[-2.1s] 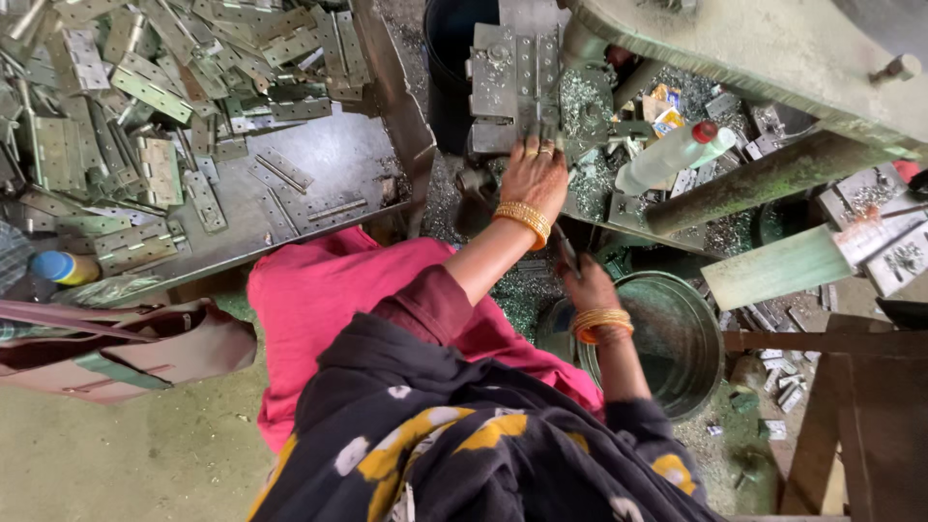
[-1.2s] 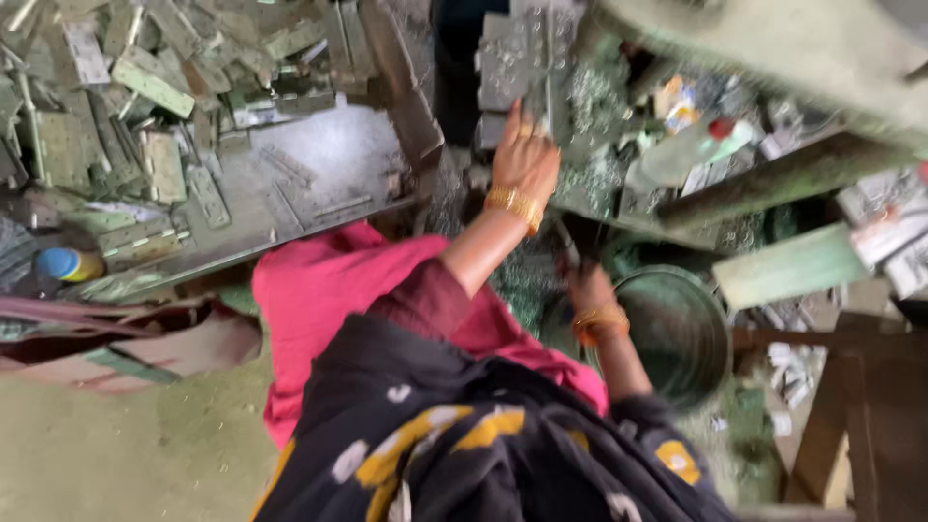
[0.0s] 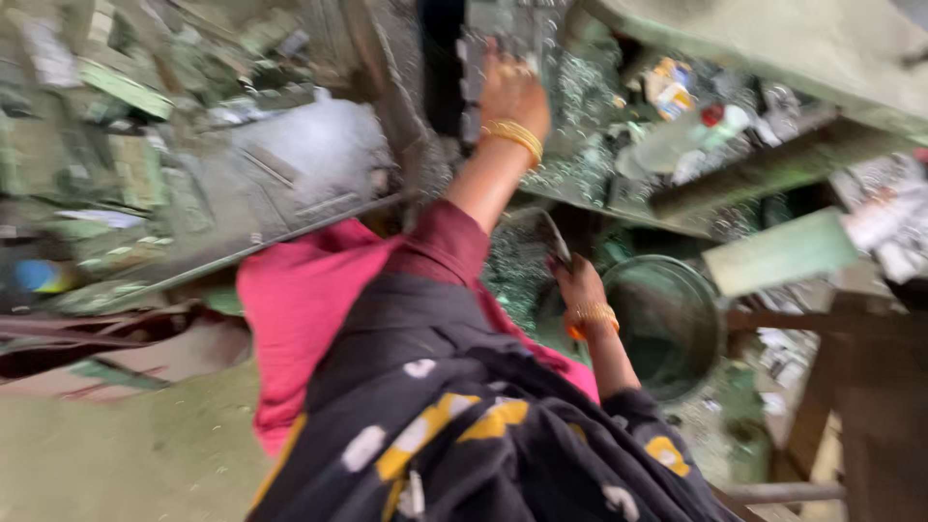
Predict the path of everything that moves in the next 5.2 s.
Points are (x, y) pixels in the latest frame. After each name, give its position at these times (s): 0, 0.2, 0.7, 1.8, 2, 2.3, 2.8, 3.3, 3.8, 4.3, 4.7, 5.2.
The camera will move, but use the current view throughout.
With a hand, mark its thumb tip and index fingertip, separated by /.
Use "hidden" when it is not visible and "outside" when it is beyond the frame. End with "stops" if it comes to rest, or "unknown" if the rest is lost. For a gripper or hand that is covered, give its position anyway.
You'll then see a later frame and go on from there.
bent metal lever handle: (557, 238) (554, 230) (556, 229) (555, 239) (560, 232) (559, 230) (556, 226) (551, 230) (556, 233) (565, 219) (547, 233) (538, 243)
steel hinge: (519, 32) (517, 4) (517, 4) (517, 4) (517, 4) hidden hidden hidden hidden hidden hidden hidden
steel hinge: hidden hidden (527, 108) (520, 105) (520, 85) (518, 79) (512, 63) (512, 65) (512, 65) (512, 65) (512, 65) (511, 49)
steel hinge: (319, 217) (319, 217) (319, 217) (319, 217) (319, 217) (319, 217) (319, 217) (319, 217) (342, 199) (336, 167) (509, 113) (500, 109)
left hand: (526, 83)/(523, 58) (520, 153)/(510, 133) (546, 135)/(536, 136) (530, 151)/(524, 140) (533, 130)/(525, 134) (527, 130)/(517, 142) (527, 126)/(517, 118) (439, 150)/(435, 128) (328, 198)/(323, 192) (343, 166)/(316, 171) (532, 151)/(519, 136) (525, 148)/(516, 147)
right hand: (553, 269)/(558, 267) (559, 247)/(571, 248) (556, 245)/(562, 240) (554, 253)/(564, 260) (565, 255)/(569, 253) (569, 267)/(568, 263) (570, 262)/(575, 261) (563, 269)/(576, 270) (562, 272)/(573, 269) (561, 263)/(581, 257) (546, 262)/(562, 249) (542, 268)/(555, 267)

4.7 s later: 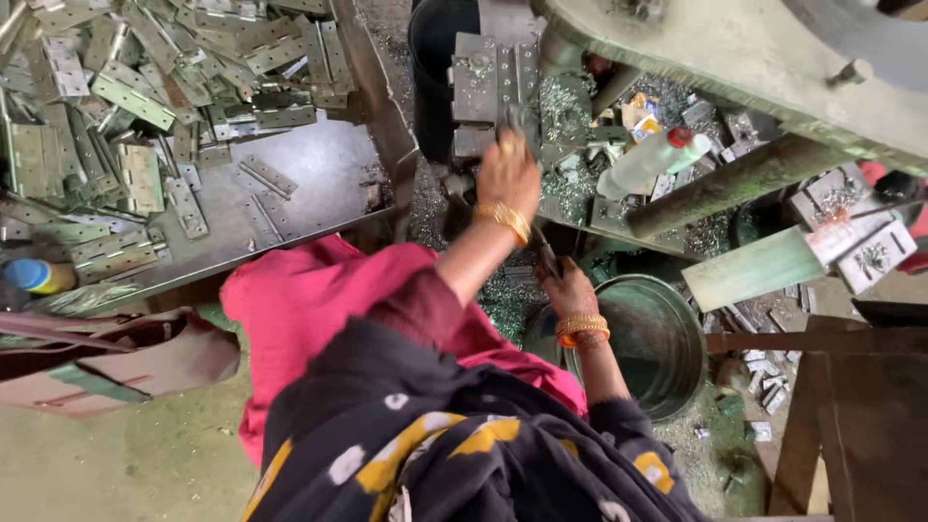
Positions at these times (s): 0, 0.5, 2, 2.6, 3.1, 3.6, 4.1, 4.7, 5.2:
steel hinge: (512, 128) (504, 125) (507, 26) hidden hidden hidden hidden hidden hidden
steel hinge: hidden hidden hidden (522, 125) (507, 120) (518, 111) (520, 93) (517, 81) (530, 85)
left hand: (532, 166)/(521, 151) (526, 163)/(517, 162) (507, 148)/(504, 138) (542, 156)/(524, 151) (519, 169)/(513, 161) (530, 162)/(526, 155) (522, 144)/(512, 150) (530, 131)/(524, 134) (308, 213)/(285, 216)
right hand: (540, 274)/(556, 263) (536, 280)/(548, 281) (554, 268)/(567, 253) (545, 259)/(559, 248) (541, 279)/(552, 279) (554, 276)/(563, 274) (549, 276)/(558, 278) (545, 280)/(559, 284) (556, 293)/(570, 297)

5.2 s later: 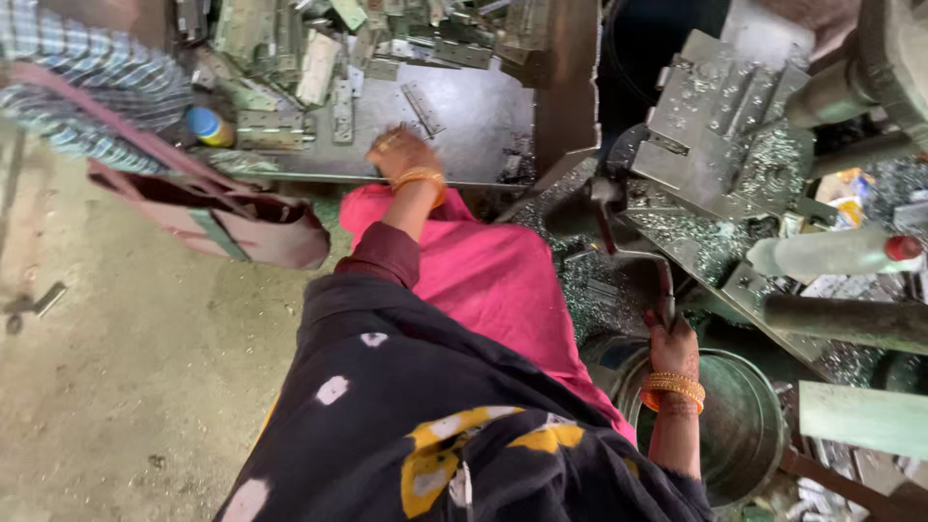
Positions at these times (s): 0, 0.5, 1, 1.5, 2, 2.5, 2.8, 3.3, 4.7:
steel hinge: (386, 145) (449, 133) (491, 119) (514, 101) (486, 102) (719, 128) (733, 163) (739, 130) (802, 27)
steel hinge: (422, 109) (422, 109) (422, 109) (422, 109) (456, 91) (444, 110) stops
steel hinge: (747, 101) (747, 101) (747, 101) (747, 101) (747, 101) (747, 101) (747, 101) (769, 69) hidden
left hand: (427, 143)/(404, 138) (438, 139)/(431, 121) (478, 143)/(480, 130) (515, 123)/(503, 107) (465, 130)/(456, 109) (640, 145)/(653, 121) (687, 203)/(679, 195) (690, 181)/(678, 179) (683, 175)/(675, 147)
right hand: (642, 314)/(653, 322) (640, 304)/(650, 308) (648, 305)/(662, 302) (656, 311)/(670, 304) (663, 301)/(677, 296) (634, 306)/(650, 307) (653, 298)/(675, 299) (648, 299)/(662, 304) (664, 293)/(678, 283)

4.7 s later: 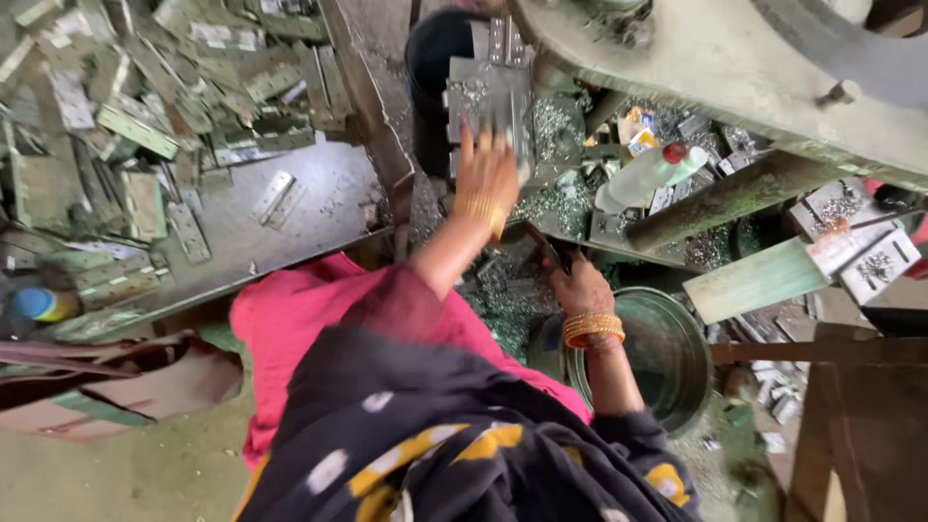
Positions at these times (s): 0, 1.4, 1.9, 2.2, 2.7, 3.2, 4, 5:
bent metal lever handle: (544, 244) (552, 250) (545, 261) (551, 248) (555, 260) (547, 244) (553, 246) (553, 248)
steel hinge: (277, 199) (277, 199) (277, 199) (277, 199) (277, 199) (301, 208) (505, 158) (511, 110)
steel hinge: hidden (520, 113) (520, 95) (515, 80) (515, 101) (515, 101) (515, 101) (515, 60)
left hand: (518, 169)/(504, 149) (528, 156)/(519, 162) (524, 137)/(516, 131) (523, 132)/(514, 128) (420, 185)/(418, 156) (305, 223)/(295, 212) (524, 188)/(513, 178) (517, 160)/(507, 155)
right hand: (557, 269)/(566, 256) (557, 283)/(565, 283) (550, 285)/(559, 285) (556, 282)/(565, 282) (591, 270)/(607, 254) (589, 248)/(603, 241) (555, 253)/(575, 240) (558, 283)/(568, 287)

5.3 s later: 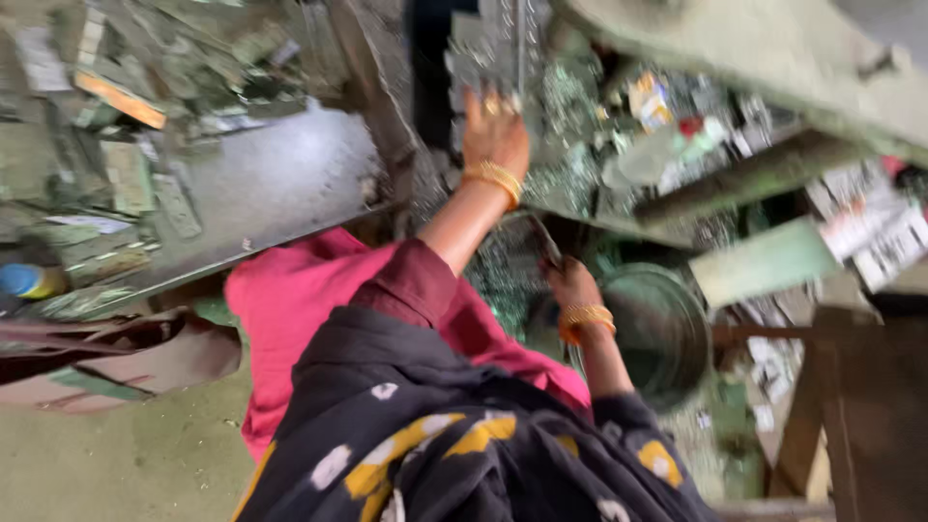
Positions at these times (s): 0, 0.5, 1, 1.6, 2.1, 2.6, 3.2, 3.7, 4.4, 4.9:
bent metal lever handle: (545, 239) (553, 230) (554, 228) (557, 222) (554, 224) (546, 234) (551, 239) (557, 233) (556, 227) (572, 230)
steel hinge: (510, 70) (519, 48) outside outside outside hidden hidden hidden hidden hidden
steel hinge: hidden hidden hidden hidden hidden hidden hidden hidden (174, 225) (250, 207)
steel hinge: hidden hidden hidden (538, 105) (518, 96) (524, 87) (522, 89) (525, 64) (530, 77) (530, 77)
left hand: (521, 114)/(516, 106) (526, 105)/(520, 101) (521, 97)/(519, 69) (551, 116)/(546, 110) (532, 131)/(524, 136) (529, 141)/(518, 141) (522, 119)/(517, 128) (525, 117)/(515, 119) (228, 207)/(204, 213) (269, 205)/(267, 201)
right hand: (549, 267)/(559, 268) (555, 260)/(565, 259) (555, 252)/(574, 249) (559, 245)/(571, 233) (554, 253)/(570, 240) (555, 264)/(557, 253) (557, 271)/(553, 272) (561, 272)/(570, 270) (572, 259)/(598, 268) (490, 242)/(498, 228)

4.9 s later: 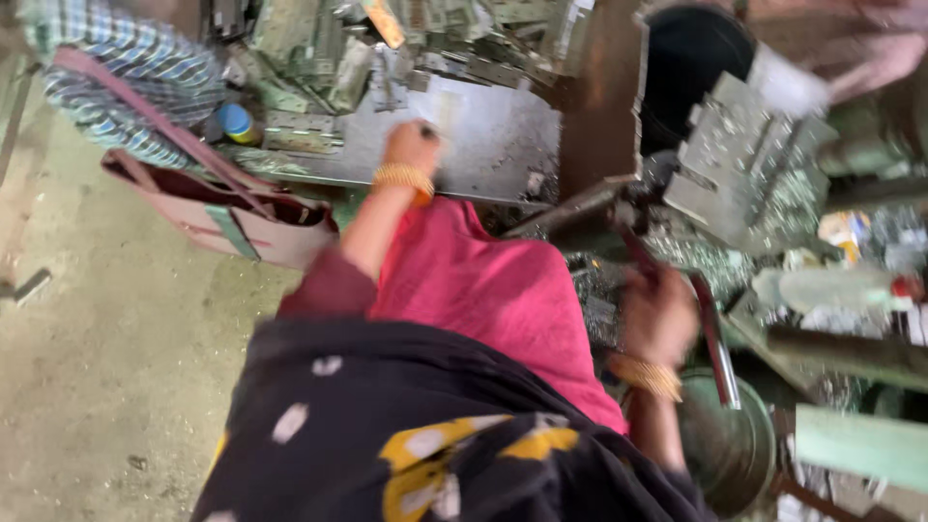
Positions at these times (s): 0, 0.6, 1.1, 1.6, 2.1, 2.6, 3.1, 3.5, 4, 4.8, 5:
bent metal lever handle: (705, 304) (705, 304) (694, 284) (683, 299) (664, 305) (666, 304) (673, 295) (700, 287) (696, 292) (671, 307) (678, 298)
steel hinge: (429, 133) (717, 281) (761, 212) (774, 191) (791, 170) (803, 145) (814, 115) (857, 80) stops
steel hinge: (771, 152) (771, 152) (771, 152) (771, 152) (816, 106) hidden hidden hidden hidden hidden hidden
steel hinge: hidden hidden hidden hidden hidden hidden hidden hidden (725, 192) (759, 152) (767, 128)
left hand: (437, 136)/(434, 132) (680, 266)/(663, 234) (705, 205)/(716, 177) (730, 205)/(717, 204) (739, 195)/(731, 188) (746, 179)/(744, 159) (758, 152)/(757, 139) (738, 228)/(783, 218) (718, 231)/(712, 220) (743, 197)/(732, 188) (736, 190)/(723, 182)
right hand: (634, 277)/(647, 268) (671, 292)/(681, 264) (703, 306)/(749, 293) (679, 327)/(692, 324) (664, 327)/(666, 328) (664, 322)/(671, 331) (666, 319)/(681, 323) (723, 310)/(746, 304) (698, 311)/(717, 316) (665, 331)/(674, 336) (672, 332)/(669, 329)

